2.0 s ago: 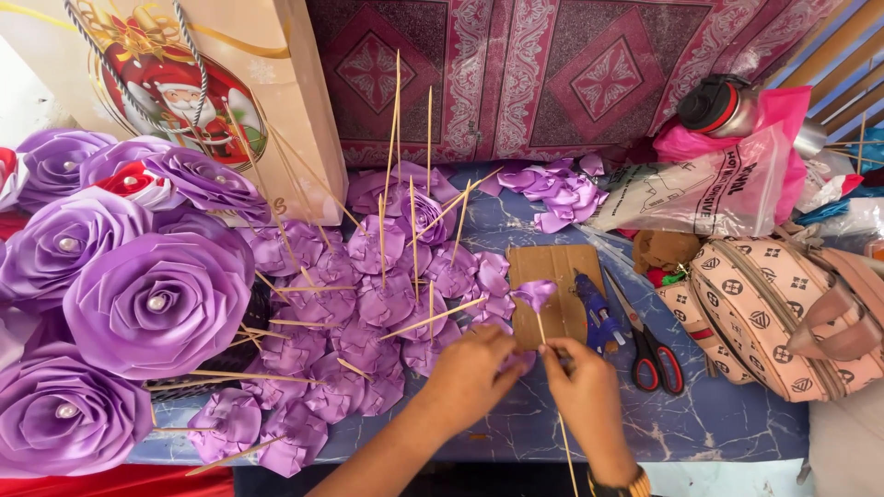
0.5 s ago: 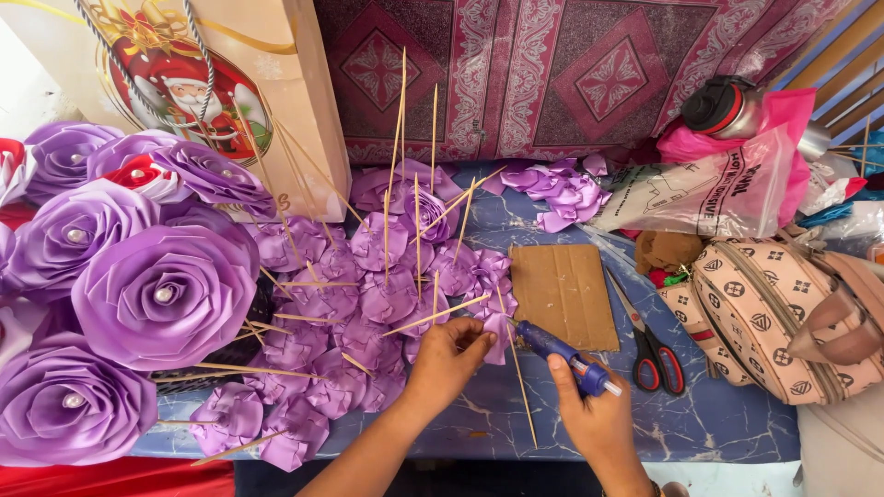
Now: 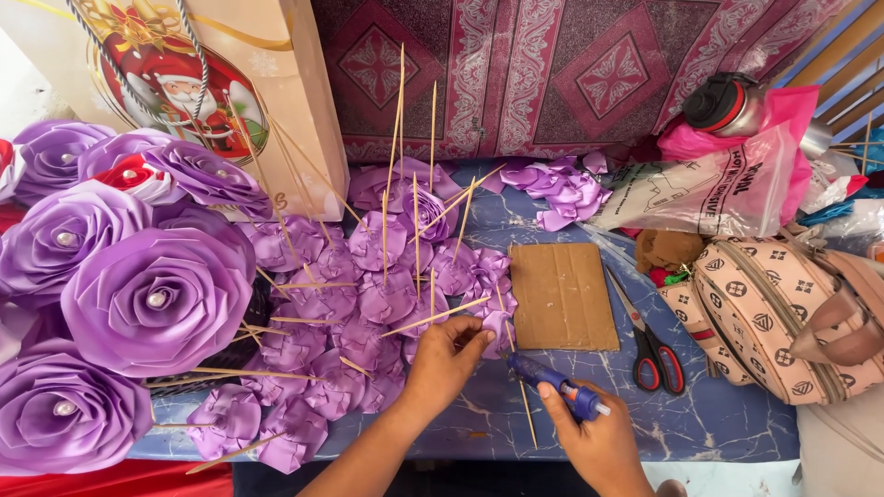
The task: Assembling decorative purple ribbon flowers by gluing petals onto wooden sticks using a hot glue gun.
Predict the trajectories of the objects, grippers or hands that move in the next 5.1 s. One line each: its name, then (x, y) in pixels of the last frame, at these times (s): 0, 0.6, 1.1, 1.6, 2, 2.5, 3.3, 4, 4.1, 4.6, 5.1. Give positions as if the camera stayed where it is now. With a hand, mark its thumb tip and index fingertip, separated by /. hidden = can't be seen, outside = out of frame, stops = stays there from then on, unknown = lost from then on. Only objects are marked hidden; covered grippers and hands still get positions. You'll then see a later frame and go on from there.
blue hot glue gun: (558, 388) (605, 308) (601, 314) stops
purple ribbon rose on a wooden stick: (493, 277) (493, 277) (491, 278) (553, 287) (562, 333) (548, 341) (542, 333) (546, 335) (542, 339) (577, 367) (572, 367)
purple ribbon petal: (493, 335) (490, 348) (467, 377) (496, 353) (516, 345) (523, 362) hidden hidden hidden hidden hidden
left hand: (492, 334)/(494, 336) (489, 357)/(488, 358) (462, 381)/(460, 379) (491, 351)/(489, 356) (501, 329)/(500, 337) (509, 334)/(498, 342) (537, 360)/(485, 340) (555, 386)/(541, 312) (551, 368)/(543, 342) (534, 344)/(546, 337) (526, 333)/(560, 327)
right hand: (546, 389)/(569, 421) (584, 316)/(601, 313) (499, 292)/(500, 290) (553, 319)/(549, 311) (566, 356)/(573, 335) (556, 364)/(555, 354) (548, 364)/(548, 348) (551, 374)/(554, 362) (552, 375)/(548, 372) (586, 377)/(584, 354) (575, 371)/(583, 347)

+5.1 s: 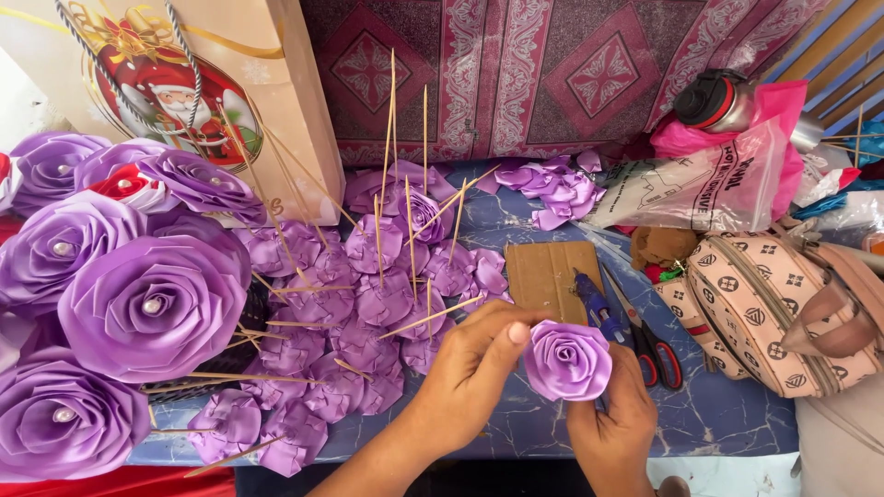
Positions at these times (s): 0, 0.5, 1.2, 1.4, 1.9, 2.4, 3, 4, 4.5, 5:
blue hot glue gun: (595, 305) (595, 305) (595, 305) (595, 305) (595, 305) (595, 305) (597, 312) (579, 378) (609, 379) (609, 359)
purple ribbon rose on a wooden stick: (568, 360) (547, 346) (580, 378) (577, 348) (565, 335) (546, 342) (500, 331) (506, 329) (500, 328) (530, 340)
left hand: (520, 328)/(555, 322) (563, 368)/(552, 341) (569, 437)/(544, 315) (571, 412)/(542, 314) (562, 369)/(557, 324) (534, 343)/(529, 344) (489, 322)/(486, 331) (499, 330)/(500, 337) (494, 324)/(488, 343) (516, 348)/(513, 350)
right hand: (572, 366)/(580, 342) (549, 369)/(550, 355) (571, 390)/(597, 353) (571, 379)/(587, 344) (568, 378)/(568, 367) (559, 371)/(551, 383) (576, 315)/(587, 334) (577, 370)/(549, 413) (600, 372)/(578, 395) (566, 386)/(571, 376)

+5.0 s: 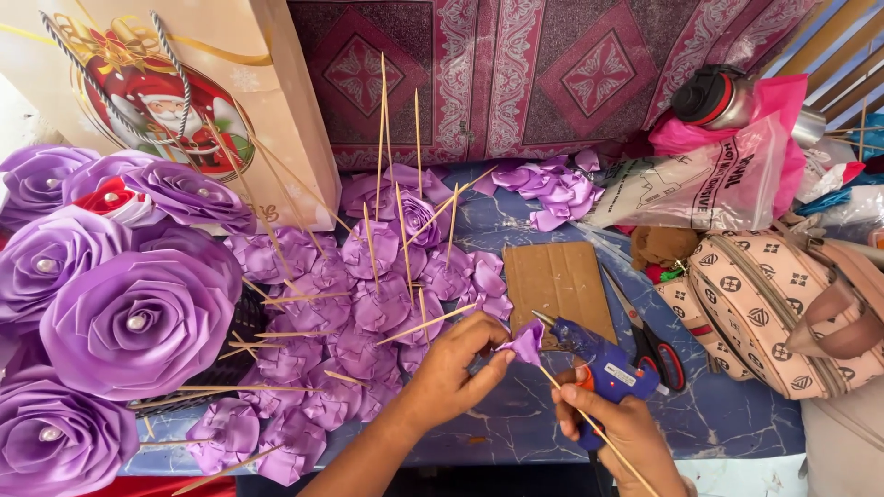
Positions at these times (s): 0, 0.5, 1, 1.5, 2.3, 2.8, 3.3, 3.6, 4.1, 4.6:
blue hot glue gun: (602, 363) (588, 375) (569, 350) (567, 366) (570, 384) (557, 382) (543, 400) (618, 334) (575, 307) (575, 307)
purple ribbon rose on a wooden stick: (525, 344) (516, 340) (515, 301) (539, 329) (543, 340) stops
purple ribbon petal: hidden hidden (485, 330) (495, 336) (490, 328) (498, 330) (499, 324) (500, 330) (490, 338) (501, 351)
left hand: (510, 352)/(507, 354) (531, 337)/(516, 349) (521, 351)/(517, 363) (477, 347)/(486, 334) (489, 335)/(490, 317) (494, 333)/(493, 312) (494, 330)/(488, 307) (494, 334)/(491, 334) (477, 343)/(484, 337) (488, 351)/(485, 351)
right hand: (564, 389)/(569, 379) (537, 390)/(554, 389) (525, 351)/(544, 345) (535, 364)/(548, 361) (565, 379)/(561, 393) (558, 373)/(560, 388) (539, 394)/(559, 426) (604, 334)/(615, 338) (597, 354)/(646, 341) (526, 353)/(521, 351)

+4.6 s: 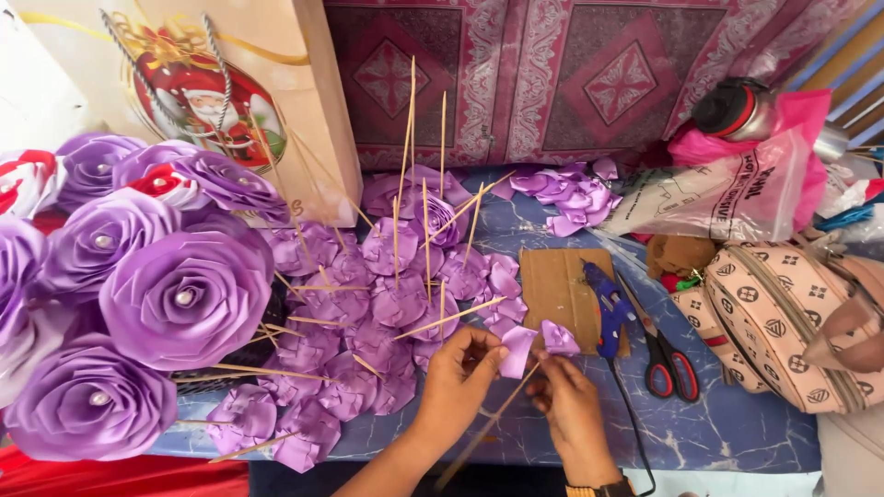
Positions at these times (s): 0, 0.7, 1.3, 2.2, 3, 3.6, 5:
purple ribbon rose on a wooden stick: (558, 340) (607, 335) (591, 335) (584, 335) (559, 354) (566, 357) (507, 279)
purple ribbon petal: (517, 351) (553, 330) (555, 350) hidden hidden hidden hidden
left hand: (503, 351)/(501, 350) (542, 327)/(530, 331) (545, 333)/(531, 332) (548, 344)/(545, 346) (568, 389)/(542, 299) (546, 364)/(559, 370) (503, 349)/(504, 338)
right hand: (539, 356)/(534, 354) (588, 349)/(601, 326) (588, 358)/(590, 337) (579, 359)/(581, 345) (558, 377)/(562, 364) (567, 385)/(567, 368) (558, 333)/(560, 330)

